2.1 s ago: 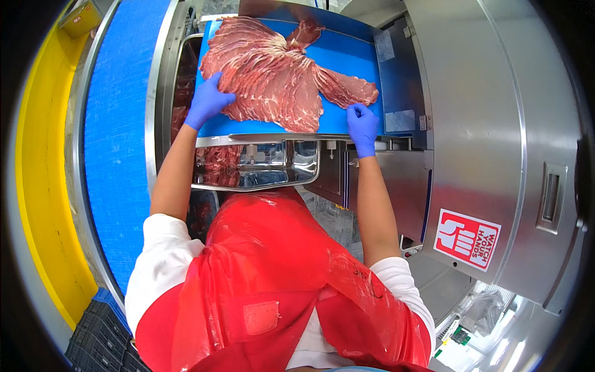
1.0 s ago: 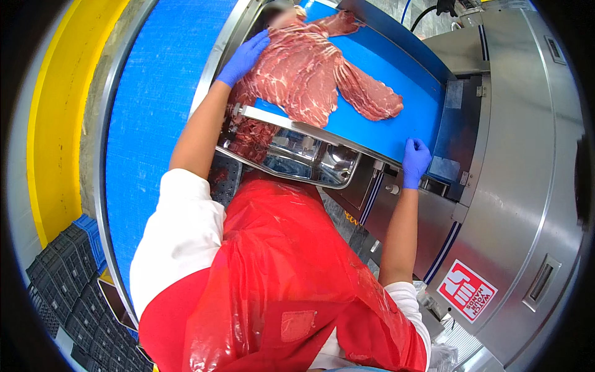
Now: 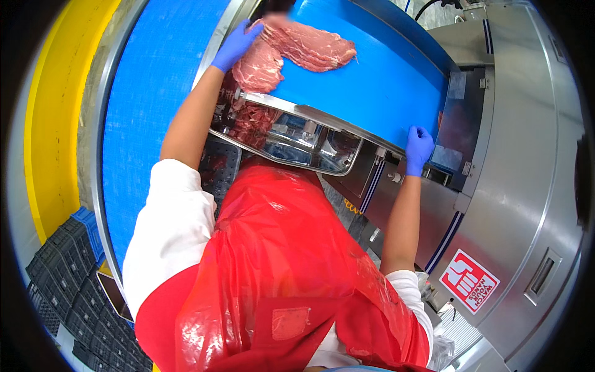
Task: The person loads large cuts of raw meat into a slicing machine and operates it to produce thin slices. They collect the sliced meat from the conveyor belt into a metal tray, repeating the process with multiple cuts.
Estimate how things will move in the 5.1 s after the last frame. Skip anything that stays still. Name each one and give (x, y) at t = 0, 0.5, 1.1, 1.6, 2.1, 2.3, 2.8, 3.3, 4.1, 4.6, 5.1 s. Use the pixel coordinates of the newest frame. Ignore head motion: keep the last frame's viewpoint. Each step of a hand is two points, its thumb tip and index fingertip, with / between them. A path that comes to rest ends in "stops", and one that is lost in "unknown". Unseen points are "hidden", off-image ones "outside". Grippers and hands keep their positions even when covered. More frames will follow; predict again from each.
fanned batch of thin meat slices: (274, 48) (247, 67) (264, 75) (264, 75) (264, 75) (264, 75) (264, 75) (264, 75) (264, 75) hidden hidden
shingled batch of thin meat slices: hidden (443, 119) (443, 119) (443, 119) (443, 119) (443, 119) (443, 119) (443, 119) (443, 133) (397, 93) (400, 96)
left hand: (260, 25)/(252, 20) (266, 46)/(264, 53) (345, 101)/(346, 81) (353, 117)/(348, 98) (353, 117)/(349, 100) (354, 118)/(350, 101) (357, 120)/(357, 103) (374, 132)/(372, 112) (401, 134)/(396, 120) (365, 63)/(347, 52) (383, 82)/(360, 50)
right hand: (414, 126)/(413, 128) (412, 124)/(413, 125) (413, 124)/(412, 126) (414, 126)/(413, 128) (413, 126)/(413, 129) (414, 127)/(414, 129) (416, 130)/(416, 132) (426, 141)/(425, 141) (439, 157)/(437, 157) (443, 163)/(441, 163) (448, 170)/(446, 170)

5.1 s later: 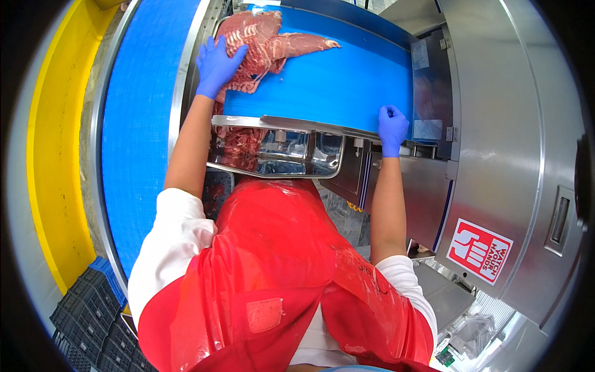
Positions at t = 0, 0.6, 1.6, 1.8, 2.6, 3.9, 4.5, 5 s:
shingled batch of thin meat slices: (249, 50) (217, 71) (219, 106) stops
pile of fatty meat slices: hidden (379, 78) (379, 78) (379, 78) (330, 76) (232, 86) (220, 181) (304, 153)
left hand: (248, 50)/(218, 36) (229, 57)/(221, 52) (302, 114)/(295, 96) (303, 114)/(296, 97) (306, 108)/(300, 92) (195, 62)/(211, 42) (194, 180)/(206, 166) (283, 134)/(290, 137)
right hand: (383, 106)/(384, 108) (381, 106)/(382, 107) (378, 103)/(379, 107) (377, 104)/(380, 107) (333, 111)/(345, 79) (242, 59)/(242, 46) (212, 174)/(224, 140) (331, 149)/(328, 148)

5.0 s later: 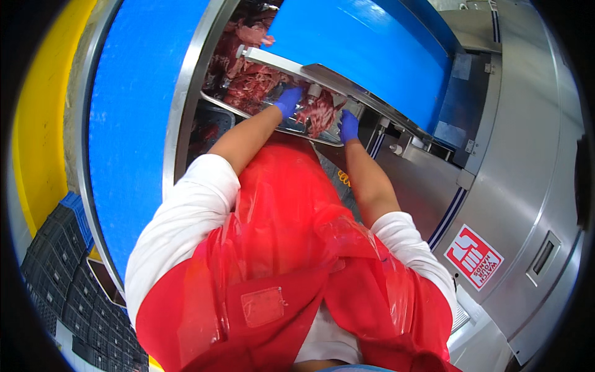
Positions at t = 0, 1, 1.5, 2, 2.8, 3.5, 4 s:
pile of fatty meat slices: (316, 112) (331, 106) (331, 106) (331, 106) hidden hidden hidden
left hand: (301, 86)/(305, 92) (251, 104)/(251, 109) (298, 128)/(296, 125) (297, 150)/(292, 147) (331, 193)/(324, 187) (377, 240)/(375, 237) (380, 247)/(377, 239)
right hand: (341, 116)/(338, 113) (338, 151)/(333, 150) (335, 175)/(331, 175) (314, 219)/(310, 220) (318, 254)/(315, 252) (324, 283)/(323, 281) (369, 286)/(368, 284)

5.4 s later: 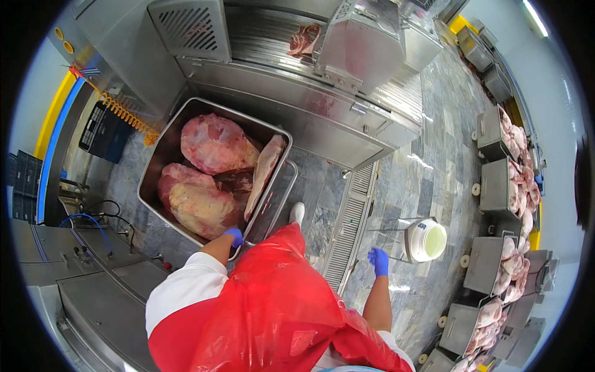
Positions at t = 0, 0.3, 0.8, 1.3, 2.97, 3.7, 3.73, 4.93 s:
leftover meat end piece: (305, 40) (305, 40) (305, 40) (305, 40) (267, 42) outside outside (242, 7)
thin meat scrap strips: (296, 41) (296, 41) (296, 41) (296, 41) (258, 47) (275, 45) (275, 51) hidden
left hand: (241, 245)/(236, 246) (244, 243)/(240, 245) (277, 196)/(280, 202) (284, 165)/(291, 170) (268, 51)/(264, 56) (262, 56)/(255, 60) (262, 57)/(256, 60) (266, 114)/(263, 111)
right hand: (374, 249)/(370, 248) (424, 154)/(419, 152) outside outside (290, 47)/(276, 48) outside outside (242, 5)/(237, 3)

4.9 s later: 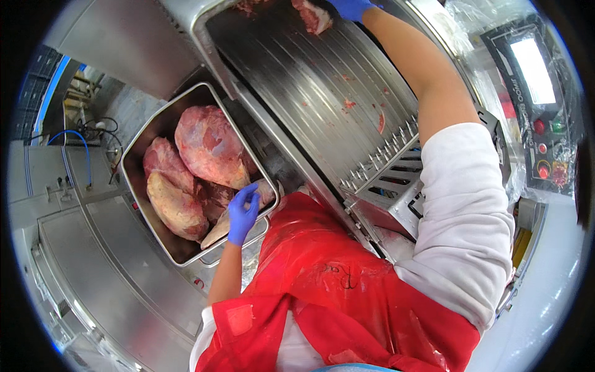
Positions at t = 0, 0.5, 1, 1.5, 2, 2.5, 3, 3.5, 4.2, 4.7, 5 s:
large round pink meat cut: (211, 145) (211, 145) (211, 145) (211, 145) (214, 144) (215, 143) (174, 187) (184, 183) (195, 178) (197, 175) (195, 184)
left hand: (255, 195)/(255, 188) (248, 277)/(250, 277) (199, 221)/(202, 220) (179, 133)/(180, 134) (186, 109)/(191, 107) (178, 116)/(182, 112) (125, 201)/(124, 198) (161, 177)/(151, 172) (160, 156)/(167, 152) (157, 159)/(164, 158) (150, 170)/(160, 167)
right hand: (318, 6)/outside (313, 28)/(306, 22) (256, 159)/(266, 152) (261, 158)/(265, 164) (258, 147)/(251, 149) (259, 156)/(256, 153) (211, 163)/(212, 158) (203, 159)/(209, 151) (255, 171)/(248, 176) (256, 159)/(251, 163) (255, 168)/(258, 175)

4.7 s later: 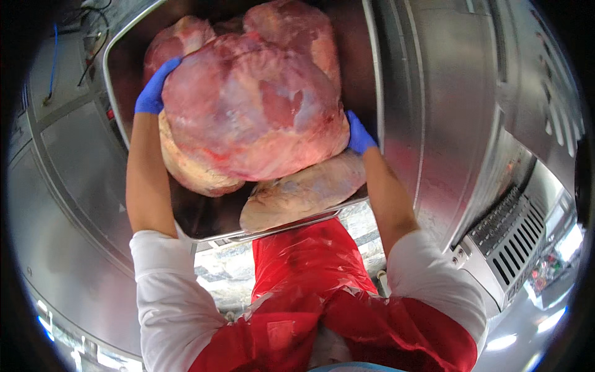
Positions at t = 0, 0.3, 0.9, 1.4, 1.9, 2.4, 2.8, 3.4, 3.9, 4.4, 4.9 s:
large round pink meat cut: (254, 110) (260, 136) (468, 213) (472, 165) (461, 167) (502, 108) (525, 124) (527, 144) (518, 147) (519, 127) (519, 127)
left hand: (173, 62)/(187, 62) (157, 84)/(179, 80) (352, 209)/(379, 197) (423, 159)/(432, 147) (401, 175)/(421, 165) (477, 212)/(470, 182) (535, 163)/(553, 134) (536, 169)/(547, 148) (460, 207)/(474, 189) (269, 160)/(268, 161) (273, 167)/(275, 170)
right hand: (343, 112)/(329, 112) (365, 142)/(352, 143) unknown

